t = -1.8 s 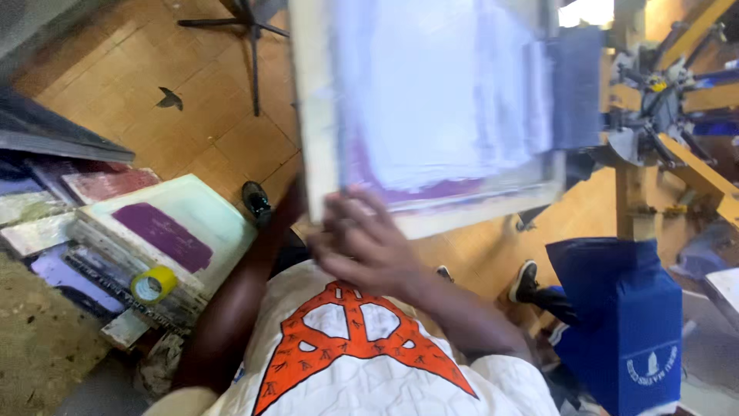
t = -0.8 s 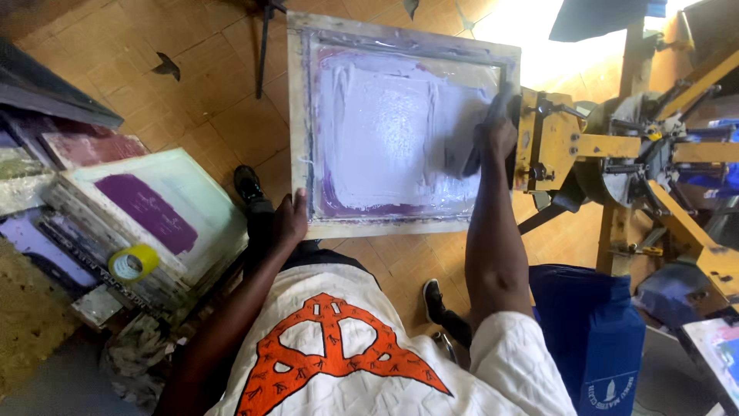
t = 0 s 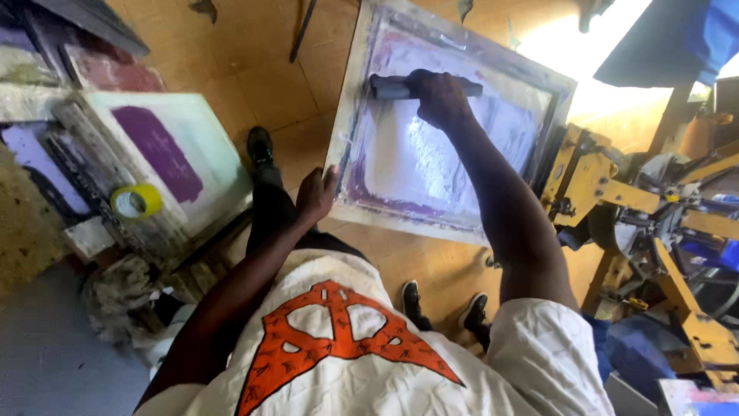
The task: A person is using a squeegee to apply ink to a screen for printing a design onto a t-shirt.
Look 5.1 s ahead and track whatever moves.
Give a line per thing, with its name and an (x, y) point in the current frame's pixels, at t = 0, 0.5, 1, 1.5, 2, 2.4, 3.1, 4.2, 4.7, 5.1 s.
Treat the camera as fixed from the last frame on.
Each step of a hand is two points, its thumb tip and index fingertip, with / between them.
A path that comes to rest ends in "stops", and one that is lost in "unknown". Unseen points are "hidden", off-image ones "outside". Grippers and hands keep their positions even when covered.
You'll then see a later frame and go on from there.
dark gray squeegee: (425, 87) (424, 160) (428, 155) (455, 82) (425, 196) (427, 146) (452, 75) (447, 183) (472, 70) (435, 188)
left hand: (334, 166)/(329, 184) (335, 167)/(327, 178) (334, 164)/(326, 180) (334, 168)/(325, 180) (336, 162)/(326, 174) (337, 162)/(328, 176) (338, 165)/(329, 177) (336, 155)/(327, 173) (336, 158)/(328, 173) (335, 151)/(326, 167)
right hand: (430, 99)/(409, 84) (435, 170)/(405, 161) (422, 164)/(418, 142) (463, 93)/(447, 77) (420, 206)/(418, 194) (426, 151)/(422, 129) (452, 80)/(434, 69) (433, 190)/(422, 177) (466, 80)/(453, 70) (425, 204)/(416, 184)

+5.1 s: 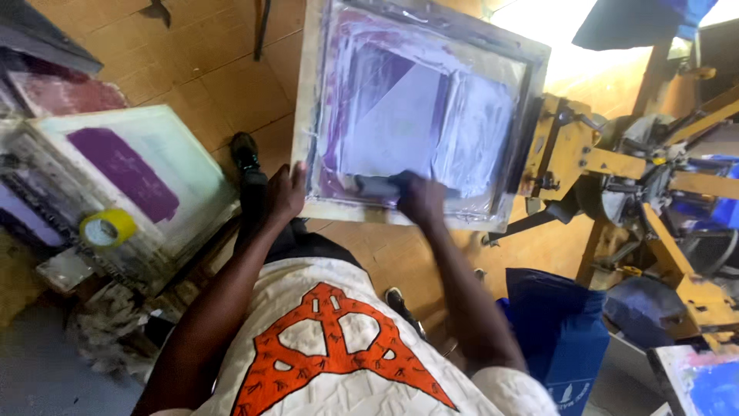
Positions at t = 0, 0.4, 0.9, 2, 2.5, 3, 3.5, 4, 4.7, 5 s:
wooden screen printing frame: (418, 116) (421, 111) (420, 115) (442, 117) (443, 119) (439, 131) (493, 144) (624, 234) (648, 271) (666, 265)
dark gray squeegee: (404, 187) (432, 56) (410, 193) (443, 175) (422, 150) (529, 153) outside stops
blue printed t-shirt: hidden hidden hidden hidden hidden hidden hidden (402, 130) (412, 10) hidden
left hand: (300, 159)/(296, 174) (304, 188)/(300, 176) (300, 174)/(294, 188) (312, 192)/(308, 210) (310, 193)/(305, 211) (310, 199)/(307, 212) (326, 251)/(302, 275) (334, 165)/(340, 191) (362, 99)/(366, 62) (344, 194)/(336, 201)
right hand: (402, 200)/(391, 180) (431, 61)/(419, 45) (400, 202)/(388, 186) (435, 186)/(427, 160) (417, 160)/(407, 134) (528, 165)/(532, 151) (324, 298)/(331, 304) outside outside outside

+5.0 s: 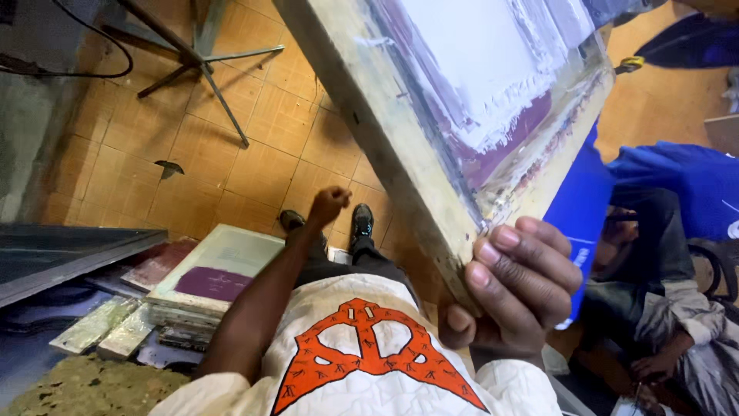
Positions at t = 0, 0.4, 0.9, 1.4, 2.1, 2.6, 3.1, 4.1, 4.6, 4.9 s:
wooden screen printing frame: (462, 69) (491, 49) (399, 97) (351, 99) (361, 118) (364, 108) (350, 110) (353, 102) stops
dark gray squeegee: (618, 8) (618, 8) (618, 8) (618, 8) (443, 70) (318, 68) (371, 178) (349, 96) (364, 170) (341, 80)
blue printed t-shirt: (580, 220) (435, 180) hidden hidden hidden hidden hidden hidden hidden hidden
left hand: (349, 192)/(348, 202) (386, 215)/(377, 213) (309, 169)/(288, 138) (296, 219)/(312, 216) (308, 219)/(318, 226) (314, 218)/(323, 228) (298, 215)/(312, 223) (302, 211)/(312, 219) (293, 211)/(307, 220) (294, 210)/(305, 216)
right hand: (465, 319)/(477, 274) (518, 305)/(523, 256) (379, 297)/(379, 297) (334, 278)/(330, 277) (439, 74)/(446, 64) (331, 66)/(321, 69) (383, 173)/(370, 175) (359, 105)/(347, 94) (374, 170)/(363, 167) (349, 88)/(341, 82)

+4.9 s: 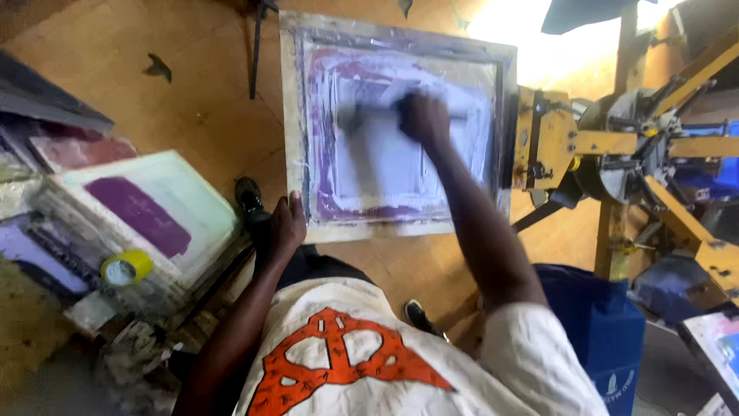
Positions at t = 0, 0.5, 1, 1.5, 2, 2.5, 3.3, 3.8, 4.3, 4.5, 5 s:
wooden screen printing frame: (398, 129) (396, 134) (397, 129) (393, 134) (408, 128) (409, 131) (401, 127) (416, 123) (589, 210) (583, 191) (559, 166)
dark gray squeegee: (410, 112) (402, 204) (387, 85) (406, 181) (424, 86) (456, 170) (531, 162) (666, 158) stops
blue printed t-shirt: hidden hidden hidden hidden hidden hidden hidden hidden (393, 145) (395, 144) (389, 49)
left hand: (291, 192)/(292, 203) (292, 200)/(291, 205) (294, 196)/(295, 208) (289, 198)/(293, 210) (299, 213)/(301, 225) (302, 213)/(304, 228) (303, 206)/(303, 213) (291, 219)/(293, 231) (335, 191)/(341, 228) (326, 184)/(336, 213) (349, 86)/(334, 65)
right hand: (402, 121)/(397, 112) (398, 204)/(396, 198) (391, 95)/(378, 85) (408, 173)/(391, 160) (408, 80)/(394, 68) (426, 162)/(420, 147) (504, 153)/(507, 149) (346, 250)/(358, 209) outside/(551, 384) outside/(554, 391) (471, 394)/(527, 369)

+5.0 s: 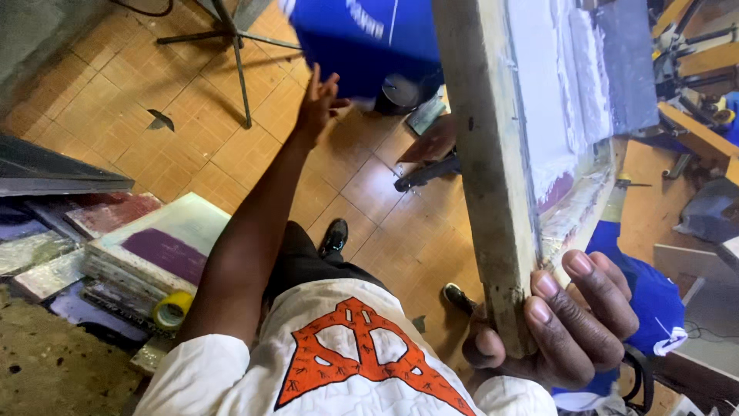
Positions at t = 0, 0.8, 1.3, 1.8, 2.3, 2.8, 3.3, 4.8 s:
wooden screen printing frame: (531, 116) (544, 125) (460, 131) (395, 133) (393, 131) (392, 123) stops
dark gray squeegee: (626, 67) (626, 67) (626, 67) (626, 67) (483, 122) (393, 75) (346, 94) (368, 77)
blue printed t-shirt: (364, 40) hidden hidden hidden hidden outside outside hidden
blue printed t-shirt: (612, 260) (436, 213) hidden hidden hidden hidden hidden hidden
left hand: (334, 87)/(316, 71) (366, 225)/(359, 229) (324, 147)/(312, 120) (305, 219)/(302, 223) (312, 203)/(310, 218) (313, 209)/(312, 220) (311, 202)/(313, 214) (314, 202)/(314, 216)
right hand: (491, 348)/(539, 315) (511, 355)/(551, 316) (385, 313)/(385, 310) (339, 276)/(328, 275) (488, 123)/(491, 118) (411, 85)/(408, 79) (360, 92)/(339, 96) (383, 86)/(371, 83)

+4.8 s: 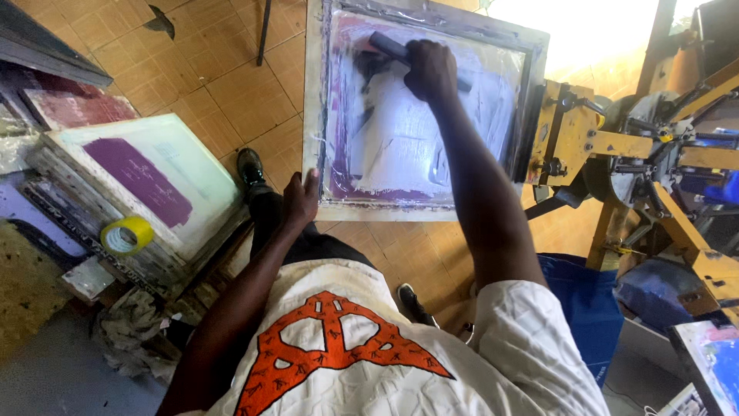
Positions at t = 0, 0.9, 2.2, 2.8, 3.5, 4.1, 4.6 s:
wooden screen printing frame: (423, 113) (421, 108) (427, 100) (424, 105) (447, 107) stops
dark gray squeegee: (419, 62) (423, 72) (444, 104) (413, 185) (450, 67) (467, 59) (453, 188)
left hand: (314, 171)/(309, 184) (313, 168)/(307, 180) (313, 177)/(309, 185) (312, 175)/(308, 196) (324, 189)/(326, 215) (322, 190)/(320, 220) (325, 183)/(326, 211)
right hand: (423, 76)/(413, 68) (416, 82)/(407, 65) (434, 116)/(426, 95) (399, 188)/(391, 171) (447, 71)/(432, 51) (467, 78)/(447, 56) (448, 188)/(442, 168)

